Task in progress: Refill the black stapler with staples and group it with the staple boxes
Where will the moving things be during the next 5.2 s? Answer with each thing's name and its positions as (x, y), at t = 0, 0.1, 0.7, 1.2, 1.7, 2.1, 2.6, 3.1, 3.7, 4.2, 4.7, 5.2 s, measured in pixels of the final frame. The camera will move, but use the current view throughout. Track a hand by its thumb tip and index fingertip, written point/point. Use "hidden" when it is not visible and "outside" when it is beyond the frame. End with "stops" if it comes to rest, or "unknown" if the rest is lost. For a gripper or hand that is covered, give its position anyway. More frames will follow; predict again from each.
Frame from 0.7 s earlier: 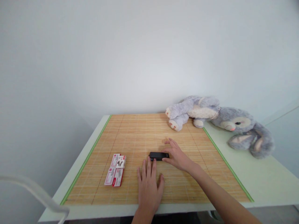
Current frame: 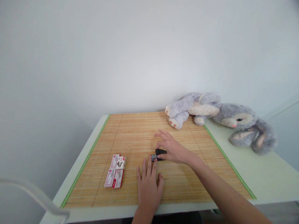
black stapler: (161, 155) (162, 156) (170, 156) (170, 156) (170, 156) (170, 156) (170, 156) (170, 156) (170, 156) (170, 156) (176, 165) (177, 165)
red and white staple box with gray picture: (118, 179) (118, 179) (118, 179) (122, 179) (169, 176) (169, 176) (171, 175) (161, 176) (172, 175) (169, 177) stops
left hand: (157, 175)/(158, 160) (157, 175)/(158, 159) (155, 174)/(157, 160) (126, 186)/(124, 174) (165, 180)/(169, 171) (161, 185)/(161, 172) (156, 181)/(158, 173) (156, 181)/(158, 173) (158, 182)/(160, 172) (155, 171)/(153, 163) (158, 170)/(160, 163) (160, 173)/(160, 164)
right hand: (160, 157)/(157, 152) (169, 154)/(167, 149) (190, 157)/(187, 150) (190, 170)/(186, 160) (178, 171)/(175, 178) (178, 179)/(176, 168) (176, 178)/(171, 167) (167, 174)/(166, 177) (181, 180)/(177, 169) (172, 182)/(168, 173) (168, 168)/(166, 166) (167, 168)/(165, 166)

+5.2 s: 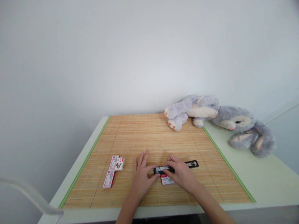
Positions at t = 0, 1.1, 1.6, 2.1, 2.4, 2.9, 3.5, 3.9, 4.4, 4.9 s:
black stapler: (176, 167) (176, 168) (167, 169) (163, 169) (165, 165) (176, 164) (168, 170) stops
red and white staple box with gray picture: (167, 180) (167, 180) (167, 180) (167, 180) (167, 180) (164, 175) (161, 175) stops
white staple box with red border: (114, 162) (114, 162) (114, 162) (114, 162) (114, 162) (114, 162) (114, 162) (114, 162) (114, 161) (116, 155)
left hand: (158, 174)/(159, 166) (159, 174)/(159, 166) (158, 175)/(158, 166) (158, 175)/(158, 168) (156, 171)/(157, 161) (166, 182)/(167, 164) (167, 188)/(164, 169) (165, 186)/(155, 160) (114, 160)/(109, 159) (122, 153)/(116, 152)
right hand: (166, 170)/(163, 168) (197, 170)/(192, 163) (175, 168)/(174, 161) (162, 173)/(160, 169) (166, 168)/(165, 163) (172, 158)/(173, 154) (168, 166)/(166, 160) (172, 166)/(170, 157) (178, 163)/(173, 161) (177, 166)/(173, 162)

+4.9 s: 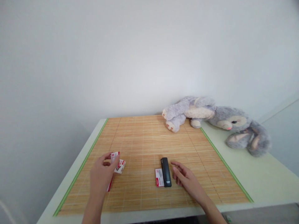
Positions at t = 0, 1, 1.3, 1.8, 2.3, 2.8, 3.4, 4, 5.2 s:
white staple box with red border: (115, 158) (160, 177) (160, 177) (160, 177) hidden hidden hidden hidden hidden
white staple box with red border: (110, 184) (110, 184) (110, 184) (113, 185) (157, 175) stops
small white box with black picture: (120, 166) (120, 166) (120, 166) (120, 166) (120, 166) (120, 166) (120, 166) (120, 166) (157, 161)
left hand: (120, 156)/(115, 155) (162, 172)/(158, 169) (128, 180)/(123, 174) (117, 188)/(108, 181) (159, 177)/(155, 166) (161, 183)/(157, 172) (160, 187)/(159, 172) (156, 185)/(151, 171) (154, 159)/(156, 155)
right hand: (176, 168)/(172, 164) (168, 177)/(166, 172) (170, 177)/(167, 171) (168, 178)/(166, 172) (167, 178)/(166, 175) (166, 178)/(166, 175) (167, 177)/(165, 174) (168, 178)/(166, 172) (164, 186)/(162, 166)

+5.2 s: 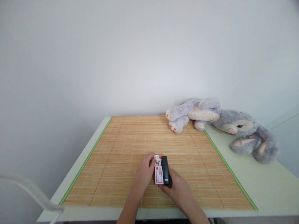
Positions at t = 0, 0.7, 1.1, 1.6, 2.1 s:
black stapler: (165, 170) (166, 171) (191, 168) (207, 169) (206, 168)
white staple box with red border: (159, 175) (160, 174) (187, 172) (203, 175) (202, 173)
small white box with black picture: (158, 161) (158, 161) (181, 160) (196, 160) (195, 159)
left hand: (155, 158)/(157, 155) (161, 174)/(155, 162) (189, 176)/(177, 161) (200, 174)/(192, 157) (197, 179)/(195, 160)
right hand: (163, 185)/(163, 165) (167, 184)/(162, 169) (194, 183)/(189, 174) (209, 185)/(205, 174) (209, 185)/(205, 175)

